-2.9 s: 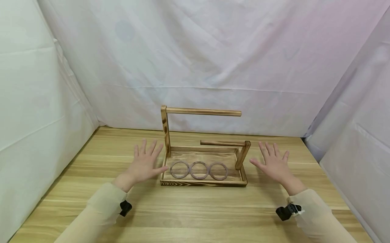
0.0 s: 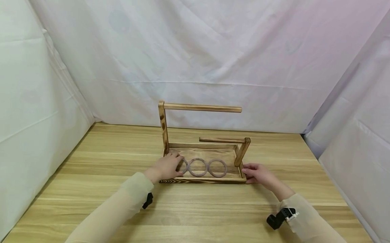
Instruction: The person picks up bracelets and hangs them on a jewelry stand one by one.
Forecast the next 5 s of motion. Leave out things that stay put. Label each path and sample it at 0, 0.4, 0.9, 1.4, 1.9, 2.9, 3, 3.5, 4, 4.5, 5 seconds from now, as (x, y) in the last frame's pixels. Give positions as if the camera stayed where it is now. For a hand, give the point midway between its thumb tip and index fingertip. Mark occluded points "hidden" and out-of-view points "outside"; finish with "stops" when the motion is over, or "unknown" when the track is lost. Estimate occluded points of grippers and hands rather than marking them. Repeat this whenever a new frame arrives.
translucent lavender bangle: (179, 167) (180, 166) (181, 163) (183, 159) (184, 155) (186, 150) (186, 150) (190, 148) (193, 145) (197, 143) (201, 142)
left hand: (184, 167) (186, 168) (187, 164) (187, 161) (188, 156) (190, 150) (190, 149) (193, 147) (196, 144) (199, 143) (204, 142)

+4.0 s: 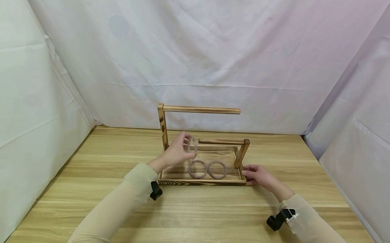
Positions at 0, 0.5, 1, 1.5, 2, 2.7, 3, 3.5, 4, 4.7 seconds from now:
translucent lavender bangle: (193, 146) (196, 145) (200, 144) (204, 142) (208, 140) (213, 139) (215, 139) (217, 139) (220, 139) (225, 140)
left hand: (195, 146) (198, 144) (203, 144) (207, 142) (212, 140) (216, 139) (219, 140) (221, 141) (224, 140) (229, 141)

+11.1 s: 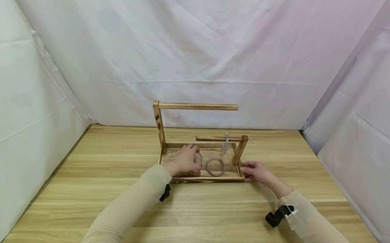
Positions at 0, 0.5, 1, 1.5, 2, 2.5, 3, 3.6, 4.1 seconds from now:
translucent lavender bangle: (196, 161) (195, 158) (194, 155) (193, 153) (191, 151) (191, 149) (191, 147) (188, 145) (187, 144)
left hand: (201, 160) (199, 158) (198, 156) (196, 154) (195, 151) (194, 150) (194, 148) (192, 145) (190, 142)

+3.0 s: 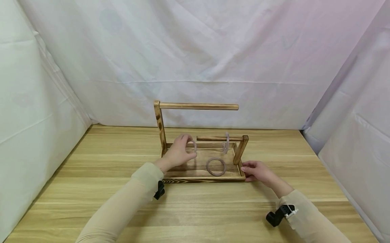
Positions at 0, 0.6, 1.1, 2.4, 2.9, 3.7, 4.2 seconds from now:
translucent lavender bangle: (191, 147) (189, 145) (188, 143) (193, 138) (197, 138) (203, 136) (206, 134)
left hand: (195, 148) (192, 144) (191, 142) (196, 137) (199, 136) (206, 134) (210, 133)

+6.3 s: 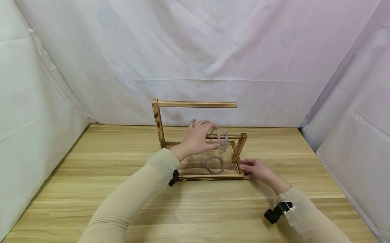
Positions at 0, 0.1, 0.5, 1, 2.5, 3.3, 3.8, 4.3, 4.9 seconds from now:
left hand: (219, 137) (219, 138) (219, 140) (217, 135) (199, 139) (198, 147) (205, 154) (211, 159) (219, 161)

